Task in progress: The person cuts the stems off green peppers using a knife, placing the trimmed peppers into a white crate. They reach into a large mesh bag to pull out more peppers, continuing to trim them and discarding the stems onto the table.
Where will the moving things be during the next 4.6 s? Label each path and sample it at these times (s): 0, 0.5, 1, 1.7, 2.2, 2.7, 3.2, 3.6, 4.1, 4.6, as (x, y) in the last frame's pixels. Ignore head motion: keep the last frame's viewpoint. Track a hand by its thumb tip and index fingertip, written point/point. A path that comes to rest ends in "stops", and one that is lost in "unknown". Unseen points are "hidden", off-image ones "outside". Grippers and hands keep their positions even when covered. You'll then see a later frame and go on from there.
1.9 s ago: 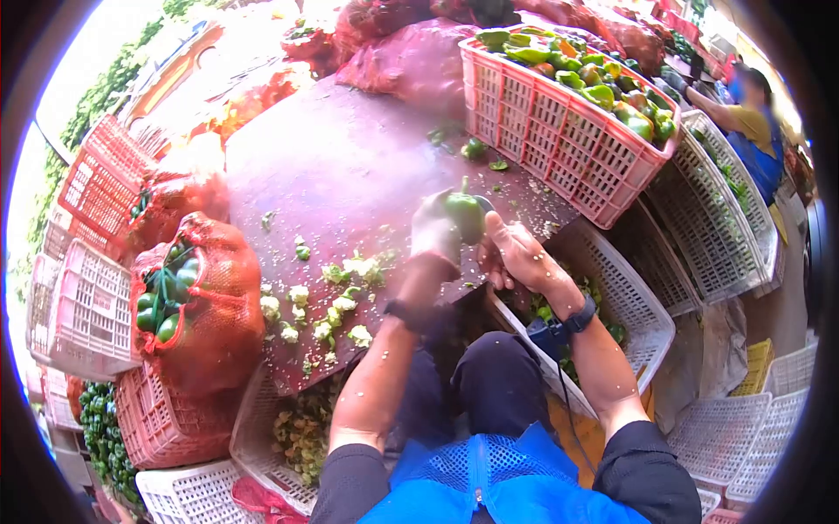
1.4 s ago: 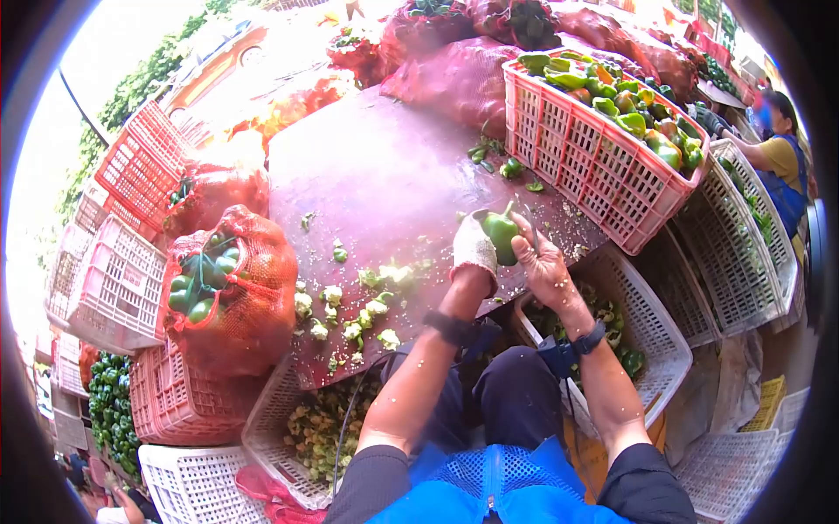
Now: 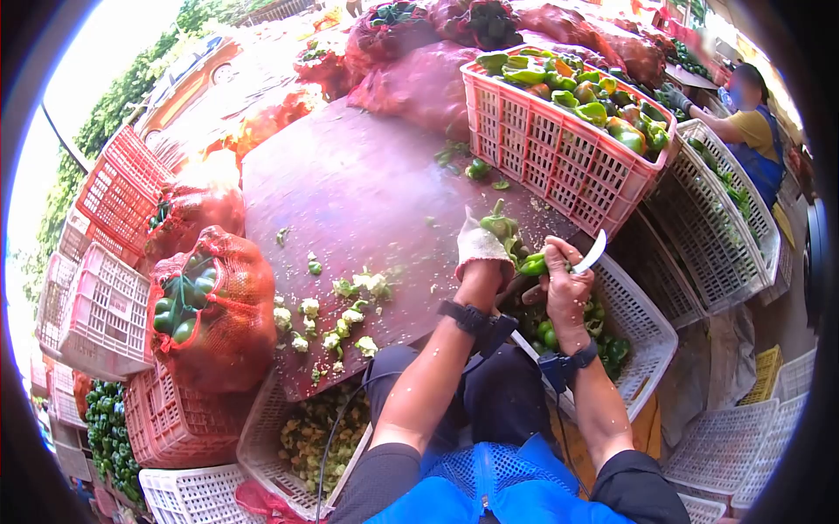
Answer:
curved knife: (587, 258) hidden hidden (599, 252) (532, 226) (513, 212) (495, 199) (521, 240) (566, 264) (482, 176)
green pepper with long stem: (503, 237) (530, 241) (542, 255) (544, 263) hidden hidden hidden hidden hidden hidden
green pepper top piece: (477, 169) (477, 169) (477, 169) (477, 169) (477, 169) (473, 164) (472, 209) (508, 262) (562, 282) hidden
pile of pepper cores and stems: (333, 314) (333, 314) (333, 314) (333, 314) (333, 314) (333, 314) (333, 314) (333, 314) (333, 314) (360, 287)
left hand: (479, 210)/(500, 212) (520, 218)/(538, 234) (538, 273)/(535, 257) (536, 274)/(533, 265) (500, 245)/(494, 232) (352, 259)/(358, 258) (450, 218)/(448, 198) (511, 269)/(509, 244) (404, 251)/(406, 252) (329, 274)/(335, 260)
right hand: (546, 249)/(543, 243) (569, 273)/(583, 240) (544, 264)/(542, 249) (568, 255)/(572, 251) (511, 246)/(510, 225) (464, 169)/(478, 160) (470, 222)/(467, 201) (498, 271)/(498, 255) (555, 292)/(558, 275) (492, 185)/(491, 182)

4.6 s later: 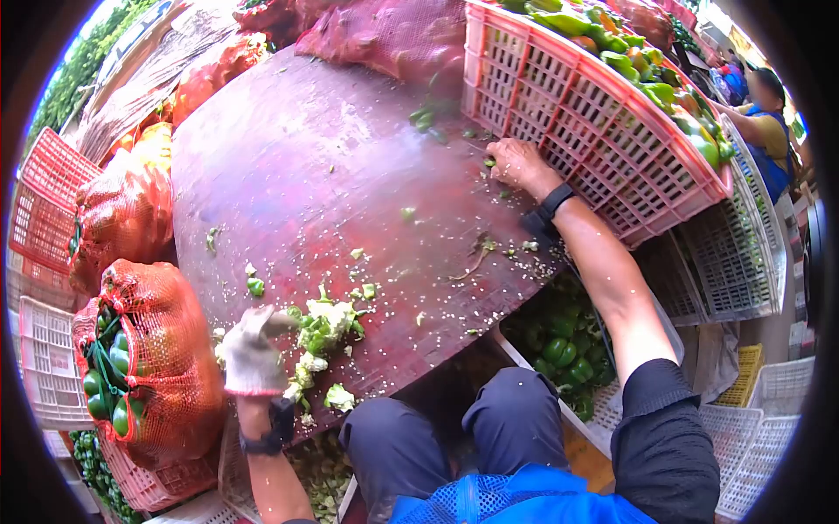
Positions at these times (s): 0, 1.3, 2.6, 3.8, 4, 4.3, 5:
curved knife: (481, 148) hidden hidden (452, 140) stops
pile of pepper cores and stems: (319, 338) (322, 342) (304, 487) hidden hidden hidden hidden
left hand: (272, 323)/(276, 305) (257, 288)/(266, 272) (255, 333)/(236, 343) (277, 185)/(270, 191) (267, 167)/(255, 175) (260, 157)/(250, 165) (259, 154)/(248, 166)
right hand: (495, 162)/(492, 157) (408, 339)/(388, 272) (317, 374)/(310, 373) (459, 160)/(454, 135) (463, 158)/(457, 125) (416, 125)/(410, 97) outside

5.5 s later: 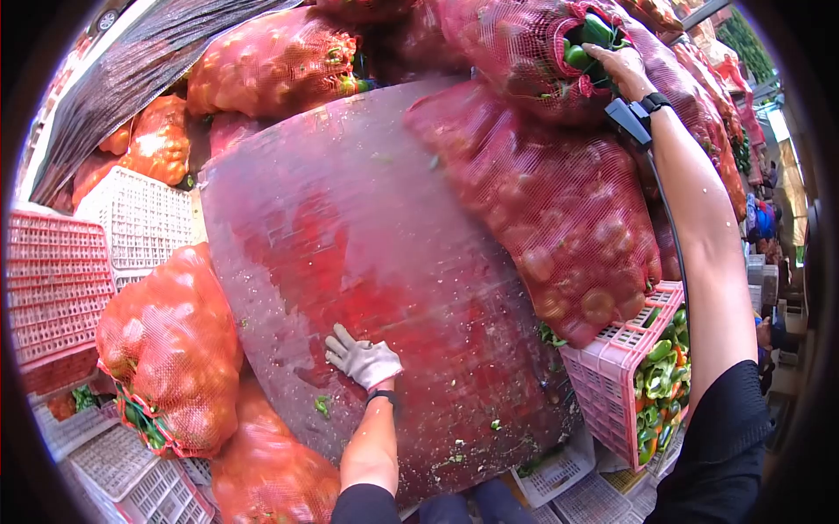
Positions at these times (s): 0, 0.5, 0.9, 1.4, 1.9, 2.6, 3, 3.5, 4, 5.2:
pink mesh bag of green peppers: (537, 52) (536, 64) (495, 79) (500, 91) (407, 210) (375, 330) (412, 395) (434, 403) (449, 454) (440, 459)
green tie string: (611, 35) (600, 38) (541, 71) (532, 79) (494, 197) (437, 339) (469, 448) (505, 475) (505, 475) hidden
left hand: (381, 344)/(366, 348) (377, 346)/(367, 348) (380, 344)/(365, 347) (382, 347)/(367, 348) (373, 338)/(357, 337) (359, 423)/(352, 412) (450, 471)/(453, 460) (453, 480)/(466, 465) (463, 487)/(477, 481) (469, 470)/(472, 467)
right hand: (583, 40)/(599, 54) (591, 49)/(596, 60) (521, 82)/(522, 106) (522, 98)/(520, 121) (432, 347)/(435, 337) (414, 410)/(416, 408) (461, 483)/(463, 481) (543, 420)/(553, 408) (546, 406)/(547, 395) (494, 460)/(496, 454)

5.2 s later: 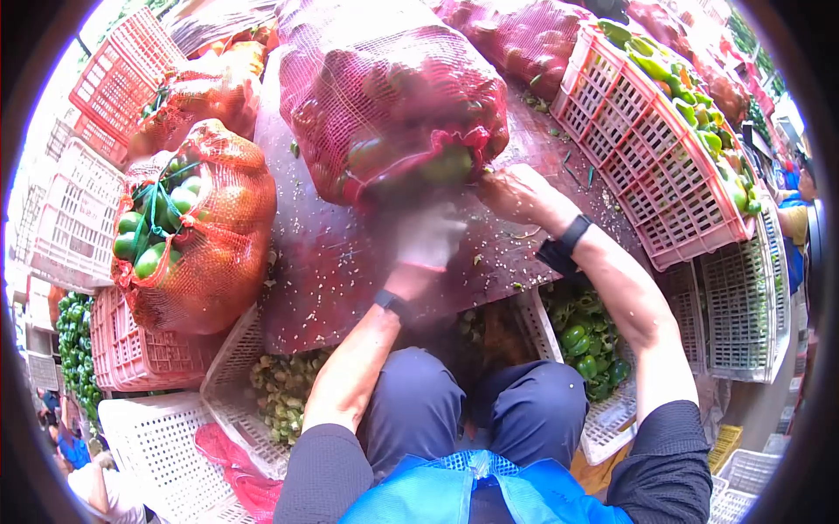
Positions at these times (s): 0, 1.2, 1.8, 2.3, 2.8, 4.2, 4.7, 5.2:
curved knife: hidden hidden (441, 225) (462, 240) (485, 258) (586, 220) (615, 253) (625, 268)
green tie string: hidden (396, 247) (215, 381) hidden hidden hidden hidden hidden
green bell pepper: hidden hidden hidden (461, 225) (461, 225) (554, 236) (601, 279) (607, 311)
green bell pepper: hidden hidden hidden hidden hidden hidden (548, 189) (529, 217)
green bell pepper: hidden hidden hidden (362, 226) (365, 275) (433, 206) stops
left hand: (451, 226)/(456, 219) (378, 263)/(374, 265) (224, 400)/(235, 395) (297, 388)/(300, 386) (357, 297)/(354, 252) (541, 281)/(547, 250) (558, 225)/(578, 191) (568, 313)/(578, 281)
right hand: (486, 192)/(491, 192) (424, 249)/(431, 249) (454, 240)/(459, 236) (477, 253)/(491, 246) (486, 289)/(503, 267) (560, 223)/(550, 222) (598, 262)/(578, 257) (609, 289)/(586, 285)

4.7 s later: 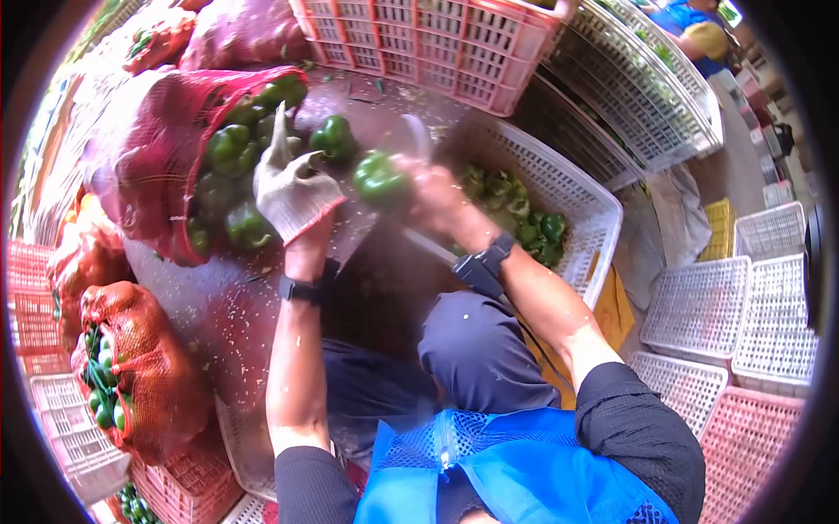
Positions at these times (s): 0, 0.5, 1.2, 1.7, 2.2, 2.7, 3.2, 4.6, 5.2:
curved knife: (418, 138) (416, 147) hidden hidden (461, 147) hidden hidden (382, 169) (345, 111)
green bell pepper: (380, 179) (376, 211) (251, 182) (311, 260) (419, 196) (441, 212) (416, 235) hidden hidden
green bell pepper: (288, 147) (297, 172) stops
left hand: (317, 166)/(309, 126) (395, 226)/(383, 193) (197, 164)/(223, 143) (329, 231)/(308, 172) (418, 201)/(411, 183) (402, 176)/(412, 183) (402, 202)/(411, 202) (380, 178)/(378, 179) (248, 221)/(239, 206)
right hand: (400, 159)/(385, 169) (407, 179)/(395, 190) (337, 201)/(344, 207) (340, 209)/(320, 182) (436, 197)/(426, 168) (492, 176)/(478, 176) (437, 229)/(416, 201) (397, 209)/(383, 180) (343, 156)/(342, 128)

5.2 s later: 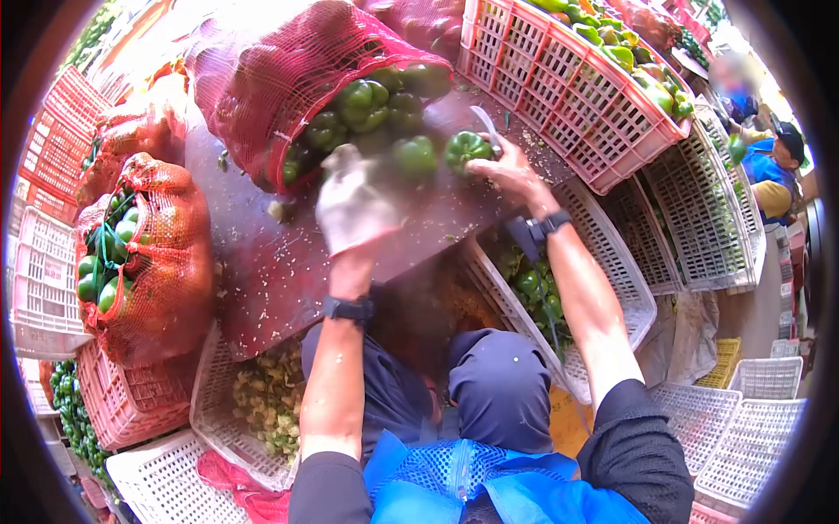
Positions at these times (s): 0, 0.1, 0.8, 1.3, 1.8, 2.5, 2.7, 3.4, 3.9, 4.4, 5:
curved knife: (488, 127) (504, 152) (510, 181) (514, 205) (526, 198) (632, 230) (618, 214) (570, 193) (556, 161) (534, 160) (504, 161)
green bell pepper: (468, 152) (475, 177) (474, 201) (484, 214) (507, 215) (509, 208) (513, 215) (540, 212) (531, 190) hidden hidden
green bell pepper: (414, 157) (414, 157) (414, 157) (414, 157) (414, 157) (414, 157) (414, 157) (414, 157) (414, 157) (401, 157) (496, 211)
left hand: (372, 176)/(368, 158) (463, 186)/(454, 152) (436, 163)/(460, 167) (449, 195)/(452, 182) (492, 213)/(493, 212) (505, 192)/(506, 197) (516, 205)/(505, 207) (538, 231)/(522, 231) (519, 185)/(505, 166) (301, 197)/(289, 187) (503, 207)/(508, 187)
right hand: (470, 165)/(475, 140) (486, 182)/(478, 171) (518, 239)/(506, 262) (493, 256)/(500, 197) (512, 234)/(512, 212) (584, 231)/(585, 227) (584, 239)/(603, 216) (552, 215)/(553, 201) (542, 202)/(545, 174) (408, 177)/(408, 137) (507, 178)/(487, 222)

